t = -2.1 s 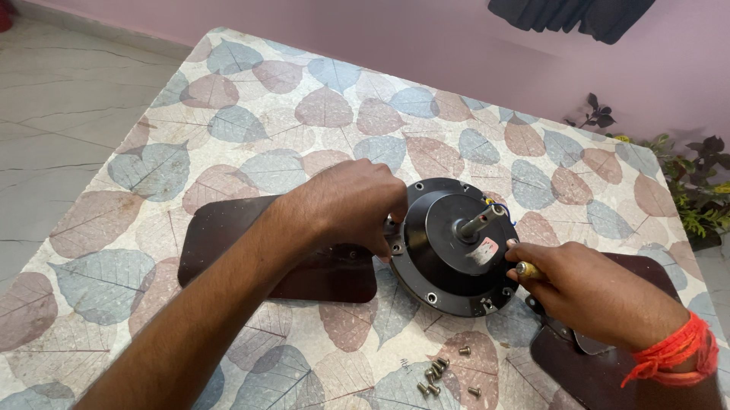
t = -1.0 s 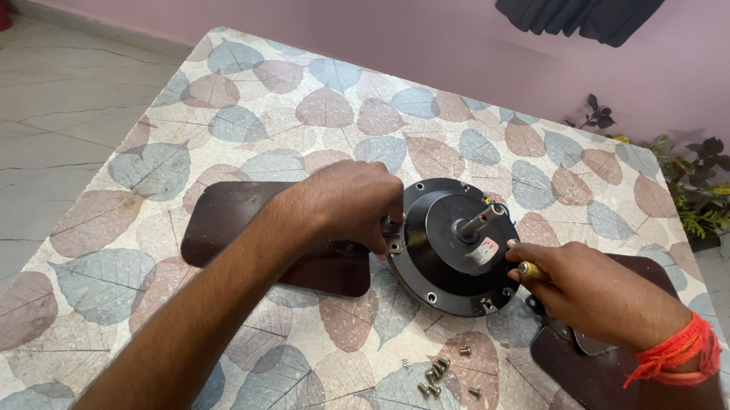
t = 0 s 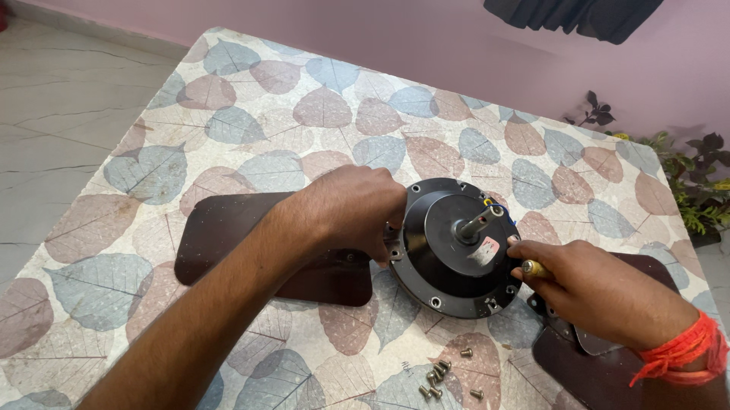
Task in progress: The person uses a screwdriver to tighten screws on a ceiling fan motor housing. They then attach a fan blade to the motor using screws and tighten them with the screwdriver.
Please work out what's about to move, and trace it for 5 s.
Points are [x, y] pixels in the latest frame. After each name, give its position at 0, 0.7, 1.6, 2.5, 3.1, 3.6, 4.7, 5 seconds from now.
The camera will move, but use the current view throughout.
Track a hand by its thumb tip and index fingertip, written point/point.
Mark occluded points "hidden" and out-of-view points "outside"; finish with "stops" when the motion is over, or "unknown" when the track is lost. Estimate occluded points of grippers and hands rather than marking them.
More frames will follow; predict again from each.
yellow-handled screwdriver: [535, 270] [581, 280] [482, 328] [473, 336] stops
small metal screw: [467, 353] [467, 353] [467, 353] [469, 343] [395, 256] [388, 258] stops
right hand: [518, 281]/[512, 261] [553, 285]/[535, 252] [488, 345]/[493, 334] [471, 359]/[481, 355] [405, 265]/[405, 260] [400, 272]/[397, 260] stops

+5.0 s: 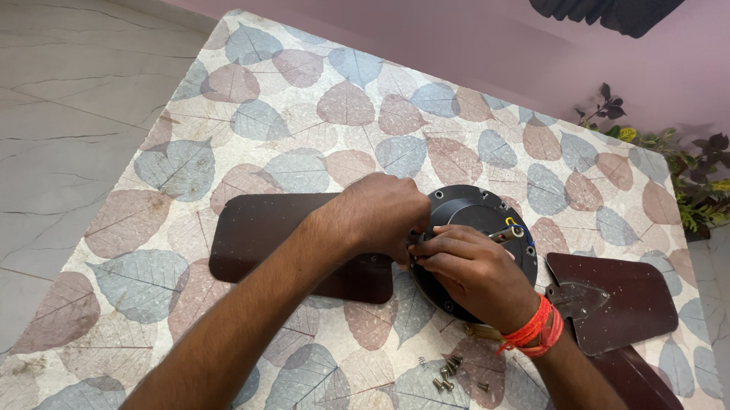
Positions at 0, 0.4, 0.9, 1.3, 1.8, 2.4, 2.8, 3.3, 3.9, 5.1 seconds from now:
small metal screw: [482, 386] [482, 386] [482, 386] [482, 386] [482, 386] [482, 386] [482, 386] [482, 386] [482, 386] [457, 275]
right hand: [426, 271]/[423, 262] [421, 270]/[422, 260] [421, 271]/[423, 264] [418, 270]/[422, 262] [426, 269]/[420, 260] [422, 271]/[418, 260] [417, 270]/[421, 260] [464, 297]/[458, 290] [491, 361]/[493, 351] [468, 297]/[470, 289]

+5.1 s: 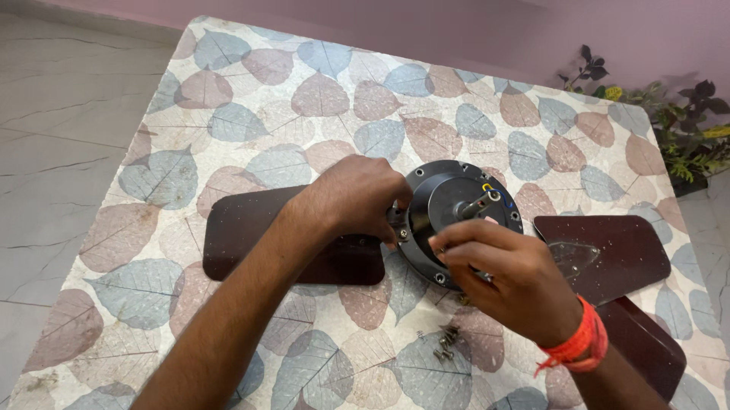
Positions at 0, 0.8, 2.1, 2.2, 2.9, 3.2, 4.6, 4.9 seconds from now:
small metal screw: [436, 249] [399, 211] [395, 209] [396, 209] hidden hidden hidden hidden
left hand: [390, 246]/[395, 212] [378, 218]/[393, 193] [386, 204]/[392, 202] [385, 208]/[393, 205] [389, 214]/[387, 215] [389, 216]/[382, 215] [400, 226]/[409, 214] [399, 229]/[411, 211]
right hand: [449, 269]/[449, 262] [406, 221]/[401, 212] [412, 224]/[401, 212] [417, 220]/[405, 208] [502, 203]/[511, 192] [497, 210]/[507, 196] [508, 207]/[515, 196] [508, 206]/[517, 194]

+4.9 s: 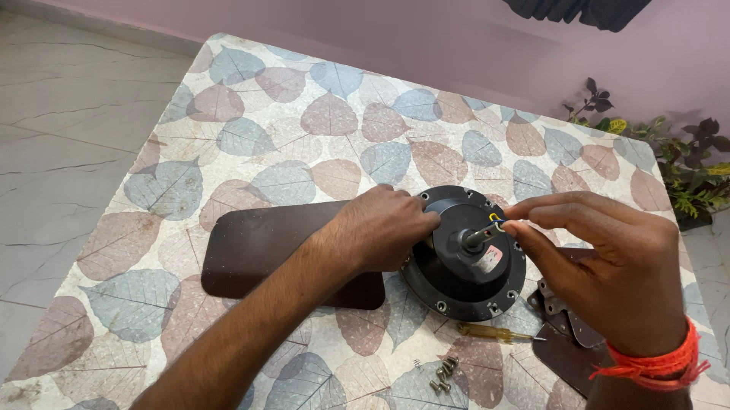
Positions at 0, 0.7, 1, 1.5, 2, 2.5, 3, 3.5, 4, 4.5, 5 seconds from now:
small metal screw: hidden hidden hidden hidden hidden hidden hidden [346, 234] [346, 234] [331, 241] [418, 289]
left hand: [400, 245]/[413, 228] [387, 232]/[390, 232] [390, 232]/[391, 233] [387, 234]/[388, 235] [390, 238]/[390, 235] [394, 248]/[411, 229] [391, 238]/[416, 224] [358, 203]/[366, 196] [340, 197]/[342, 185] [331, 211]/[336, 187] [350, 210]/[357, 181]
right hand: [511, 229]/[521, 217] [512, 230]/[524, 221] [514, 229]/[524, 220] [475, 256]/[480, 237] [464, 256]/[466, 233] [468, 255]/[470, 233] [470, 254]/[472, 232] [457, 259]/[458, 237] [395, 278]/[396, 270] [344, 251]/[334, 245] [419, 301]/[430, 299]

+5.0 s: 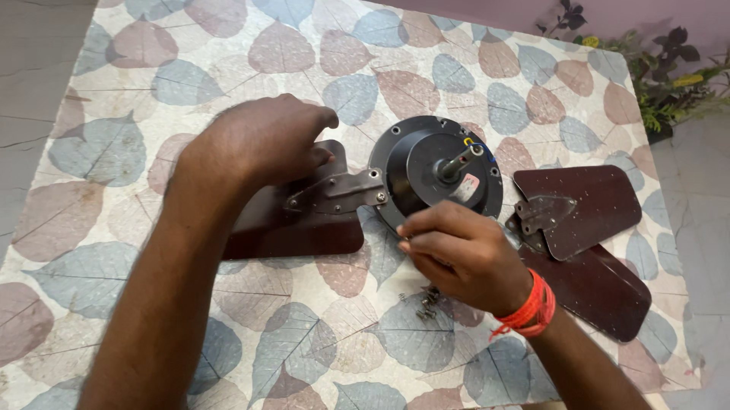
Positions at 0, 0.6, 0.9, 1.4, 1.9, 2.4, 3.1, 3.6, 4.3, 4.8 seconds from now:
dark brown fan blade: [271, 207] [272, 210] [270, 211] [268, 212] [262, 211] [263, 212] [268, 218] [264, 220] [264, 217] [259, 217]
small metal screw: [401, 239] [417, 290] [422, 303] [418, 310] [427, 297] [429, 284] [369, 179] [371, 183] hidden hidden
left hand: [322, 161]/[327, 129] [343, 168]/[349, 136] [341, 163]/[345, 133] [348, 172]/[352, 142] [366, 201]/[360, 160] [369, 213]/[355, 167] [349, 194]/[341, 170] [342, 184]/[320, 158] [342, 170]/[315, 164] [342, 172]/[308, 172]
right hand: [404, 252]/[415, 248] [426, 300]/[428, 293] [426, 313]/[429, 304] [423, 320]/[427, 315] [434, 316]/[439, 309] [434, 297]/[441, 295] [378, 180]/[371, 173] [382, 184]/[376, 177] [382, 188]/[375, 183] [388, 197]/[370, 186]

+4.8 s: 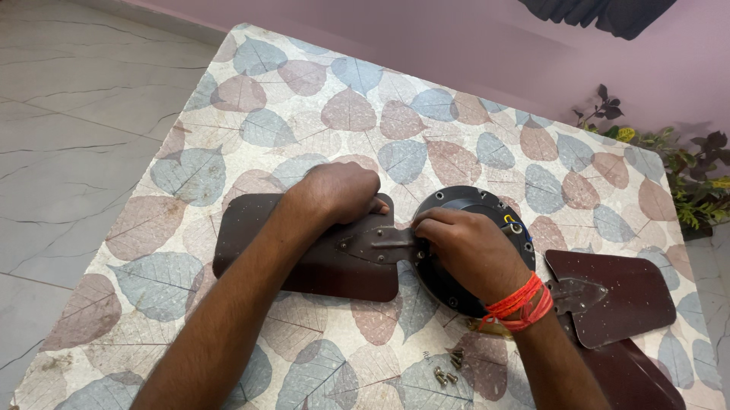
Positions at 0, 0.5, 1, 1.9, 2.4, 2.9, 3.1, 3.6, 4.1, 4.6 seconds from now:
yellow-handled screwdriver: [493, 328] [493, 328] [493, 328] [493, 328] [493, 328] [493, 328] [493, 328] [493, 328] [513, 327] [519, 350]
right hand: [431, 244]/[416, 232] [431, 245]/[419, 235] [413, 242]/[422, 234] [429, 242]/[415, 232] [423, 245]/[418, 240] [412, 240]/[420, 236] [418, 241]/[417, 236] [455, 261]/[455, 252] [522, 350]/[509, 331] [515, 365]/[512, 348]

